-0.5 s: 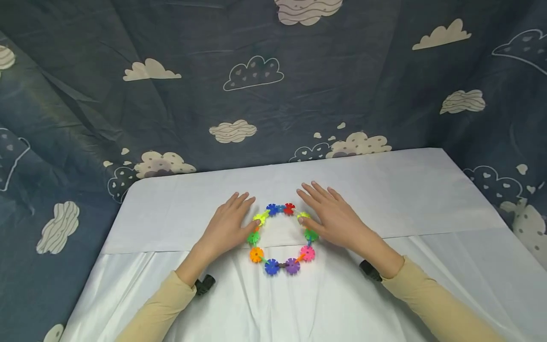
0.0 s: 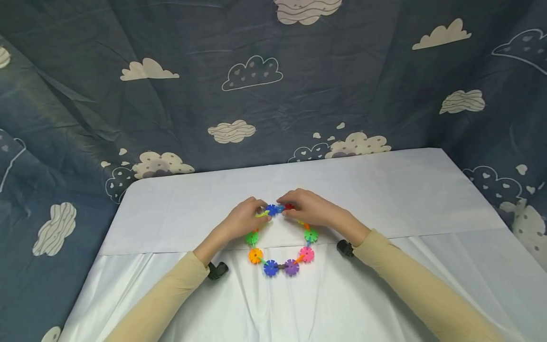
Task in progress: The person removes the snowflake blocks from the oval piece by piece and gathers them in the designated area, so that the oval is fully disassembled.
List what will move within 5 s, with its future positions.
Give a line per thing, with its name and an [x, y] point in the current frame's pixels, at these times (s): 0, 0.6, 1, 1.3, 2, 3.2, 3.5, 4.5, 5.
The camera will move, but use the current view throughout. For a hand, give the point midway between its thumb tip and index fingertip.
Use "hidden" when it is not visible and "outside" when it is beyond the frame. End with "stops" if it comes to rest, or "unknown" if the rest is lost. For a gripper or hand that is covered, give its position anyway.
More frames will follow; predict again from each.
multicolored snowflake block chain: [281, 240] [278, 245] [278, 246] [282, 252] [289, 242] [285, 233] [285, 229] [288, 234] [287, 241]
light blue snowflake block: [280, 208] [278, 208] [280, 212] [284, 231] [293, 250] [288, 246] [290, 241] [279, 245] [277, 251]
red snowflake block: [289, 207] [289, 205] [292, 208] [296, 226] [309, 251] [302, 246] [302, 241] [289, 255] [287, 262]
yellow snowflake block: [301, 222] [300, 225] [305, 228] [311, 232] hidden hidden hidden hidden [306, 253]
light blue snowflake block: [309, 244] [306, 254] [308, 251] hidden hidden [312, 227] [313, 224] hidden hidden
pink snowflake block: [307, 255] [302, 265] [305, 260] [310, 265] hidden [307, 226] [308, 223] [317, 226] [314, 229]
orange snowflake block: [299, 260] [294, 272] [297, 268] [302, 272] hidden [301, 222] [301, 218] [311, 219] [307, 223]
left hand: [277, 212] [278, 210] [279, 216] [284, 235] [290, 250] [285, 244] [280, 240] [285, 247] [289, 257]
right hand: [288, 209] [285, 213] [284, 215] [288, 232] [299, 257] [292, 251] [295, 247] [291, 250] [290, 255]

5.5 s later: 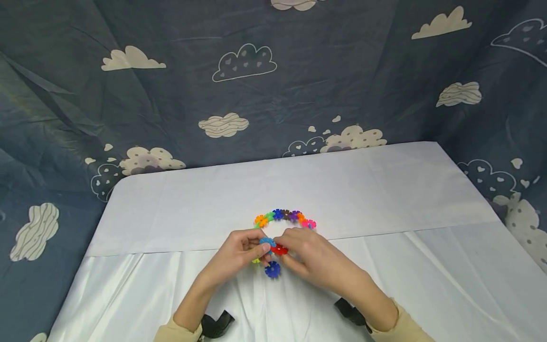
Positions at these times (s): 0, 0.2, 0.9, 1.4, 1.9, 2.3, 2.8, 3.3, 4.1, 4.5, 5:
light blue snowflake block: [268, 244] [267, 245] [256, 236] [225, 235] stops
red snowflake block: [279, 250] [278, 250] [284, 240] [281, 235] [276, 240] [273, 245] [275, 248] [275, 249] [237, 228] [221, 241] [222, 241]
yellow snowflake block: hidden hidden hidden [299, 245] [300, 245] [298, 250] [298, 251] [297, 251] [298, 248] [298, 248] [285, 252]
left hand: [279, 249] [278, 250] [267, 240] [235, 231] [250, 228] [283, 248] [282, 248] [281, 249] [252, 231] [231, 233] [263, 238]
right hand: [283, 252] [284, 253] [286, 243] [289, 236] [288, 243] [285, 248] [291, 250] [289, 252] [290, 248] stops

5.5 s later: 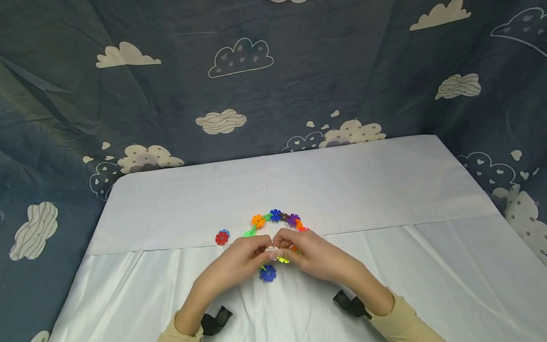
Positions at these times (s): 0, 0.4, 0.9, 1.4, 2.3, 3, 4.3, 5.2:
white snowflake block: [272, 251] [270, 247] [267, 243] [260, 239] [234, 235] [234, 230] stops
yellow snowflake block: [283, 258] [282, 249] [281, 248] [284, 246] [286, 239] [282, 245] [266, 247] [234, 237]
orange snowflake block: hidden [292, 246] [289, 243] [292, 242] [296, 237] [292, 242] [281, 244] [285, 237]
left hand: [281, 255] [280, 252] [280, 249] [272, 243] [242, 227] [285, 245] [276, 251] [238, 226]
right hand: [282, 252] [281, 251] [281, 251] [284, 251] [286, 242] [283, 248] [289, 250] [295, 238]

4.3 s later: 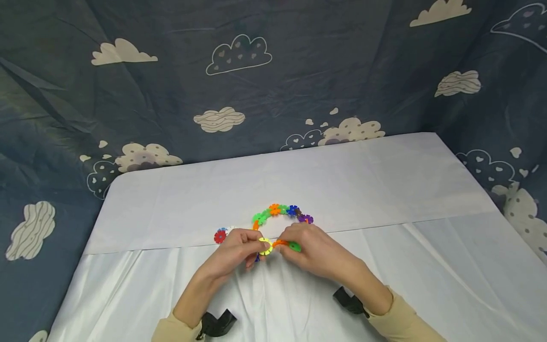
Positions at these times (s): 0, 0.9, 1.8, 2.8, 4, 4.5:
yellow snowflake block: [265, 246] [232, 236] stops
orange snowflake block: [280, 243] [284, 236] [272, 247] [256, 234] [221, 245] [221, 245]
green snowflake block: [294, 247] [303, 239] [284, 251] [286, 245] [283, 242] [275, 243]
left hand: [275, 250] [237, 225] [285, 253] [269, 239] [285, 241] [287, 249]
right hand: [288, 249] [294, 236] [285, 248] stops

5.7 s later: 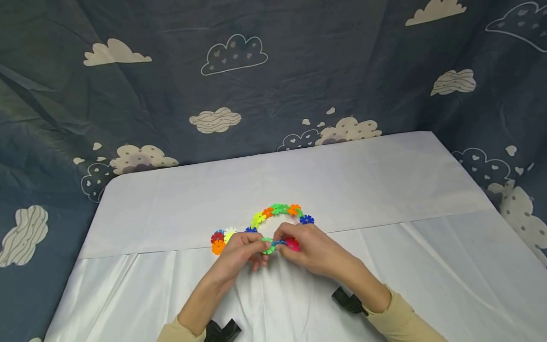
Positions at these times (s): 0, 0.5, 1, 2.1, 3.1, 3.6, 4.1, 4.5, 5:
multicolored snowflake block chain: [280, 226] [282, 225] [281, 225] [278, 224] [279, 227] [283, 221] [290, 215] [289, 215] [284, 223]
green snowflake block: [268, 246] [260, 241] [231, 241] hidden hidden hidden [234, 249] stops
light blue snowflake block: [279, 243] [280, 239] [282, 238] [276, 243] [271, 246] [250, 231] [223, 251] stops
pink snowflake block: [292, 244] [294, 241] [295, 239] [289, 244] [284, 251] [288, 243] [291, 237] [290, 237] [280, 248]
left hand: [276, 250] [268, 244] [243, 234] [281, 248] [284, 251] [261, 234] [236, 243] [244, 237] [284, 251]

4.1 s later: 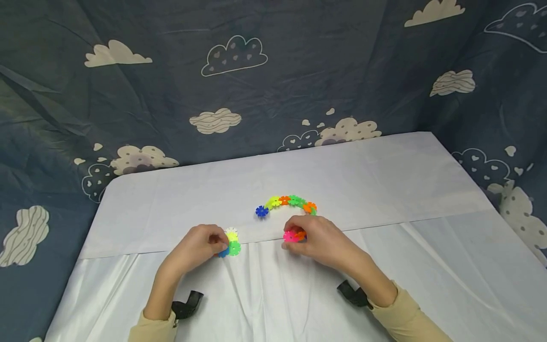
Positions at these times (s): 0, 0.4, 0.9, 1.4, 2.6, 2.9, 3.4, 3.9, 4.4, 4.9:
multicolored snowflake block chain: [290, 216] [289, 215] [284, 223] [287, 223] [292, 219] [293, 218] [292, 218] [286, 228] [283, 232] [282, 232]
pink snowflake block: [291, 237] [289, 237] [279, 248] [273, 249] [252, 239] [231, 245] [224, 255] [224, 255] hidden hidden
orange snowflake block: [300, 236] [299, 236] [289, 244] [283, 246] [283, 239] [282, 237] [278, 238] [270, 249] stops
left hand: [236, 243] [244, 237] [284, 251] [284, 252] [262, 240] [242, 242] [253, 239] [281, 253] [278, 257] [279, 258]
right hand: [293, 240] [291, 241] [280, 251] [285, 251] [290, 244] [292, 241] [290, 241] [286, 250] [280, 259] [280, 260]

